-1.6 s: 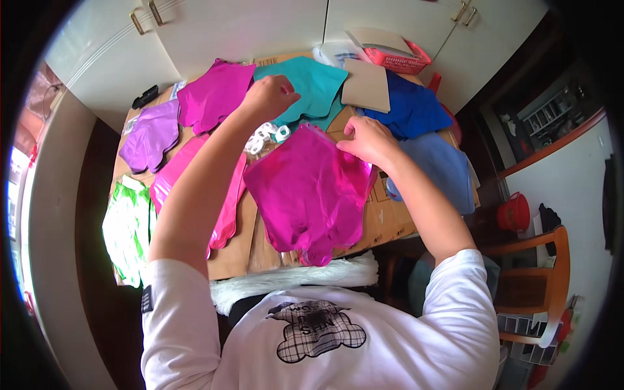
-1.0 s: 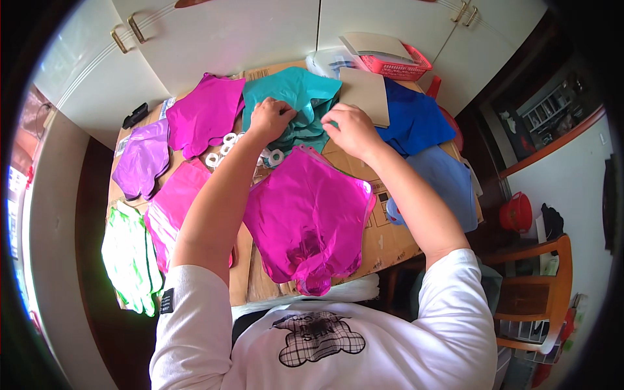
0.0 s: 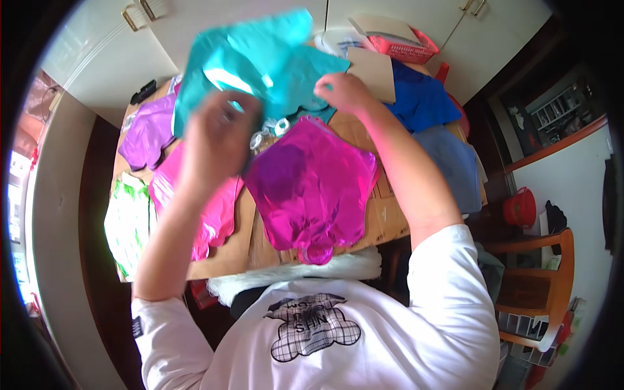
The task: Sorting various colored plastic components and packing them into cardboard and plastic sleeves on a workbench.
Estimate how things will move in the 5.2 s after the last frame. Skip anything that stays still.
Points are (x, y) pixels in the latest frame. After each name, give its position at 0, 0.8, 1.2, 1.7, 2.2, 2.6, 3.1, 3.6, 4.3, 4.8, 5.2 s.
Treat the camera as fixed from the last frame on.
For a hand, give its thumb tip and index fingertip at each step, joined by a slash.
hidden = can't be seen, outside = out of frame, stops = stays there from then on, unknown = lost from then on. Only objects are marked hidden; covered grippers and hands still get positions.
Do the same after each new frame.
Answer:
teal foil balloon: (244, 68) (311, 190) (343, 193) stops
dark blue foil balloon: (421, 99) (421, 99) (421, 99) (414, 94) (413, 95) (409, 95) (410, 93) (407, 94) (405, 93) (397, 83) (400, 42)
brown cardboard sheet: (372, 73) (372, 73) (372, 73) (372, 73) (372, 73) (372, 73) (372, 73) (372, 73) (372, 73) (365, 56) (353, 73)
left hand: (249, 112)/(252, 106) (318, 217)/(311, 202) (413, 109)/(407, 103) (404, 105)/(398, 102) (403, 104)/(400, 95) (397, 100)/(391, 91) (400, 106)/(386, 93) (396, 96)/(391, 93) (397, 90)/(388, 92) (383, 62)/(379, 67) (377, 16)/(387, 18)
right hand: (316, 88)/(322, 89) (349, 153)/(355, 144) (432, 123)/(435, 123) (432, 113)/(432, 110) (416, 116)/(416, 105) (422, 106)/(425, 93) (416, 107)/(413, 103) (414, 116)/(415, 118) (412, 102)/(415, 105) (396, 115)/(404, 108) (399, 113)/(405, 103)

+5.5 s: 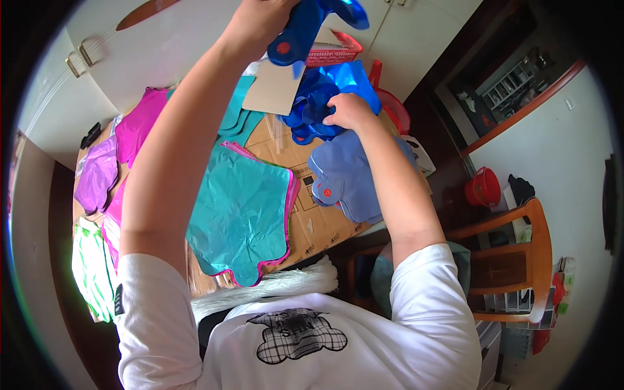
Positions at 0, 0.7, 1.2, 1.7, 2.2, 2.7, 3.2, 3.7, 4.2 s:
dark blue foil balloon: (312, 21) (239, 209) (238, 212) (233, 216) (233, 214) (233, 223) (236, 234) stops
pale blue foil balloon: (353, 175) (353, 175) (353, 175) (353, 175) (353, 175) (353, 175) (353, 175) (371, 164) (300, 88)
left hand: outside/(307, 2) (246, 260)/(247, 249) (262, 257)/(251, 221) (249, 263)/(233, 230) (249, 267)/(234, 236) (246, 267)/(230, 237) (364, 186)/(360, 176) (365, 168)/(360, 165) (237, 57)/(259, 65)
right hand: (327, 120)/(331, 105) (318, 109)/(325, 95) (314, 103)/(326, 91) (316, 100)/(316, 89) (298, 97)/(302, 89) (329, 99)/(327, 96) (397, 185)/(399, 187) (380, 201)/(380, 191) (376, 200)/(375, 180)

